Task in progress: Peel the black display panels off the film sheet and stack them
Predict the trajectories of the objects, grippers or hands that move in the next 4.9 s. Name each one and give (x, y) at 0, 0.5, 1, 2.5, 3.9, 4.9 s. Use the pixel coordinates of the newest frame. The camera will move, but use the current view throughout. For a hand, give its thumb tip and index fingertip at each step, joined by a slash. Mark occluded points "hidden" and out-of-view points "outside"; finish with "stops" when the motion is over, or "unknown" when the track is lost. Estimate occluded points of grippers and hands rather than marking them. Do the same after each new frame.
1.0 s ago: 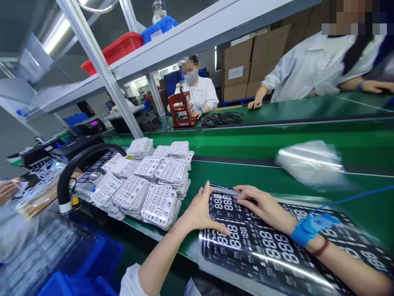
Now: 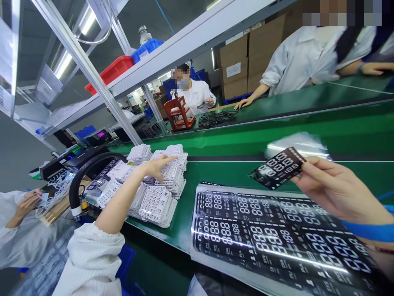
black display panel: (278, 168) (283, 154) (279, 157) (249, 184) (256, 193) (228, 165)
white plastic display frame: (169, 167) (169, 167) (170, 166) (241, 178) (253, 188) hidden
left hand: (163, 183)/(177, 156) (165, 182)/(179, 156) (164, 183)/(175, 157) (226, 165)/(250, 162) (260, 176)/(265, 176) (237, 191)/(234, 172)
right hand: (301, 164)/(299, 169) (315, 157)/(313, 160) (309, 159)/(306, 159) (262, 178)/(271, 181) (243, 195)/(257, 203) (286, 161)/(282, 152)

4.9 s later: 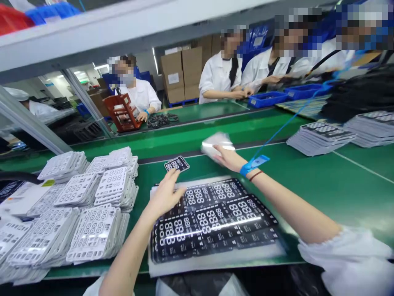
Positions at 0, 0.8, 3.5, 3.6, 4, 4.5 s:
black display panel: hidden hidden hidden (205, 168) (201, 169) (198, 177)
white plastic display frame: hidden hidden (141, 199) (167, 174) (188, 176) (191, 177)
left hand: (187, 191)/(182, 174) (239, 237)/(231, 193) (156, 210)/(124, 176) (182, 192)/(159, 156) (182, 168)/(193, 161) (179, 166)/(197, 162)
right hand: (214, 157)/(212, 151) (251, 209)/(251, 172) unknown

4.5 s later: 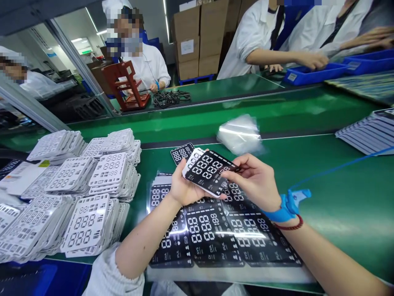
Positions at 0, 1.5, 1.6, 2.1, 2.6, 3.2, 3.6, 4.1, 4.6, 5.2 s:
black display panel: (211, 173) (210, 175) (208, 174) (217, 173) (223, 171) (219, 176) (181, 143) (188, 151) (183, 156) (183, 156)
white plastic display frame: (201, 170) (208, 175) (207, 175) (215, 169) (223, 167) (216, 175) hidden hidden hidden hidden
left hand: (187, 156)/(210, 151) (196, 159)/(207, 149) (201, 161)/(208, 150) (219, 166)/(218, 155) (235, 161)/(224, 154) (227, 155)/(217, 146) (179, 142)/(168, 134) (191, 159)/(180, 143) (211, 227)/(197, 178) (209, 212)/(199, 186)
right hand: (222, 172)/(233, 169) (217, 176)/(228, 173) (215, 178)/(228, 173) (215, 192)/(221, 197) (220, 197)/(228, 194) (228, 166)/(232, 174) (266, 134)/(259, 140) (264, 131)/(256, 124) (224, 172)/(216, 152) (216, 193)/(212, 186)

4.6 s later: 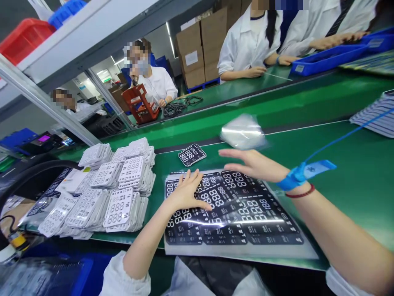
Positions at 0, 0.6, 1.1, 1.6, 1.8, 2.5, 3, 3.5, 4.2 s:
black display panel: (215, 194) (218, 189) (218, 181) (218, 171) (215, 170) (217, 152) (213, 159) (211, 164) (211, 166)
white plastic display frame: (119, 207) (119, 207) (119, 207) (122, 208) (116, 207) (206, 162) (208, 170) stops
left hand: (216, 211)/(204, 173) (215, 200)/(206, 180) (182, 205)/(168, 186) (131, 210)/(104, 208) (129, 208)/(96, 206) (204, 165)/(210, 154) (194, 152)/(222, 154) (192, 151)/(208, 147) (193, 153)/(208, 146)
right hand: (225, 165)/(218, 149) (220, 184)/(217, 179) unknown

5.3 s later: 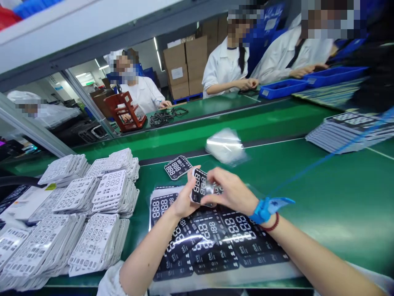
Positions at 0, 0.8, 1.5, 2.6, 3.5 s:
black display panel: (205, 187) (213, 186) (218, 189) (181, 163) (178, 169)
left hand: (198, 174)/(201, 166) (216, 169)/(211, 167) (219, 165)/(213, 165) (188, 171)/(176, 153) (194, 189)/(183, 160)
right hand: (200, 201)/(209, 187) (206, 210)/(218, 197) (209, 187)/(220, 188) (239, 148)/(227, 153) (245, 143)/(237, 137)

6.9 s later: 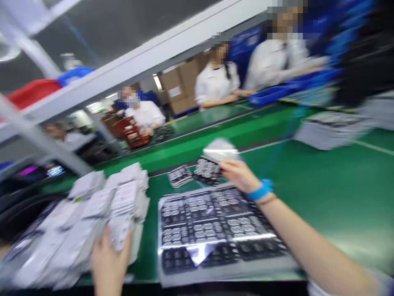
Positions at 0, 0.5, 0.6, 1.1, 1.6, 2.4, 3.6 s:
black display panel: (208, 170) (208, 168) (208, 168) (207, 166) (197, 182) (198, 185) (198, 186)
white plastic display frame: (120, 230) (120, 226) (143, 209) (174, 181) (191, 187) (190, 182) (195, 186)
left hand: (127, 225)/(111, 223) (132, 224)/(142, 200) (153, 210)/(163, 188) (186, 192)/(183, 166) (182, 174)/(195, 168) (181, 174)/(193, 167) (186, 175)/(194, 167)

